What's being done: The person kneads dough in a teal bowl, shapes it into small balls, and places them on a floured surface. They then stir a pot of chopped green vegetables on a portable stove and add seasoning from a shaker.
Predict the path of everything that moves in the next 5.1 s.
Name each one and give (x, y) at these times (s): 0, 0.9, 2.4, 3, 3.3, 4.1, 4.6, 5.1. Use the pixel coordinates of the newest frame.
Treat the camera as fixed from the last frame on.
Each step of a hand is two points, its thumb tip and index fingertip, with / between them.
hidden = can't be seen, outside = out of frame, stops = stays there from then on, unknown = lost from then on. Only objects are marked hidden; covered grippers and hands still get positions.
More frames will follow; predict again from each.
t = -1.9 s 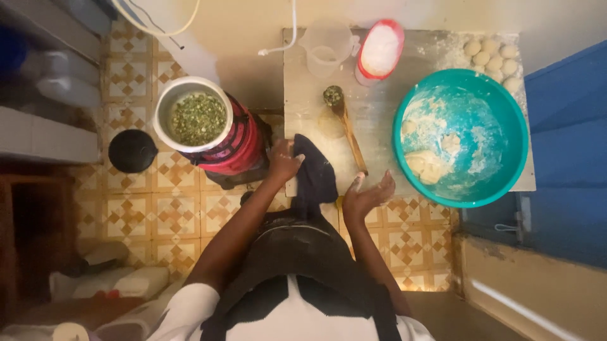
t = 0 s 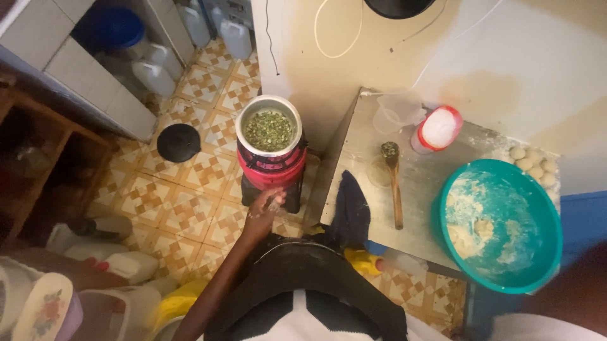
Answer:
clear plastic salt jar: hidden (303, 194) (259, 176) (251, 176) (259, 175) (256, 175) (245, 171) (209, 176)
yellow jar lid: hidden (325, 186) (285, 170) (288, 159) (284, 157) (279, 153) (288, 132) (273, 100)
left hand: (278, 198)/(279, 187) (303, 216)/(288, 179) (271, 188)/(250, 158) (237, 182)/(237, 167) (239, 180)/(251, 174) (237, 178)/(253, 173) (221, 175)/(238, 171) (186, 186)/(205, 179)
right hand: (577, 120)/(579, 116) (329, 171)/(324, 176) (292, 158)/(277, 155) (301, 148)/(287, 144) (296, 155)/(285, 143) (290, 152)/(282, 133) (299, 124)/(300, 114) (269, 97)/(277, 90)

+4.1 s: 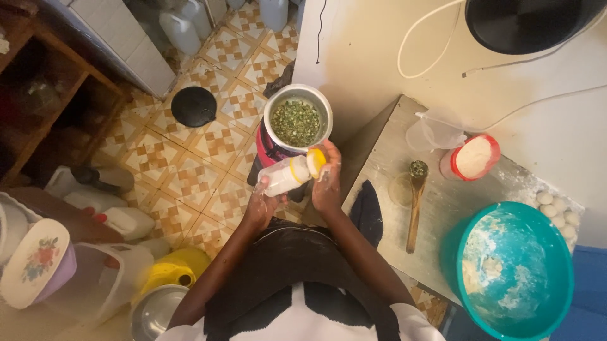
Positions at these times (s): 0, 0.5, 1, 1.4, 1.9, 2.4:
clear plastic salt jar: (284, 176) (271, 167) (232, 165) (230, 164) (228, 164) (240, 164)
yellow jar lid: (317, 163) (327, 139) (314, 98) (309, 91) (314, 87) (310, 109)
left hand: (264, 177)/(280, 173) (246, 168)/(263, 166) (207, 172)/(227, 167) (205, 169)/(224, 163) (204, 171)/(223, 165) (216, 170)/(236, 167)
right hand: (329, 166)/(323, 141) (341, 135)/(343, 121) (311, 94)/(321, 87) (300, 89)/(314, 81) (317, 80)/(324, 72) (315, 102)/(307, 94)

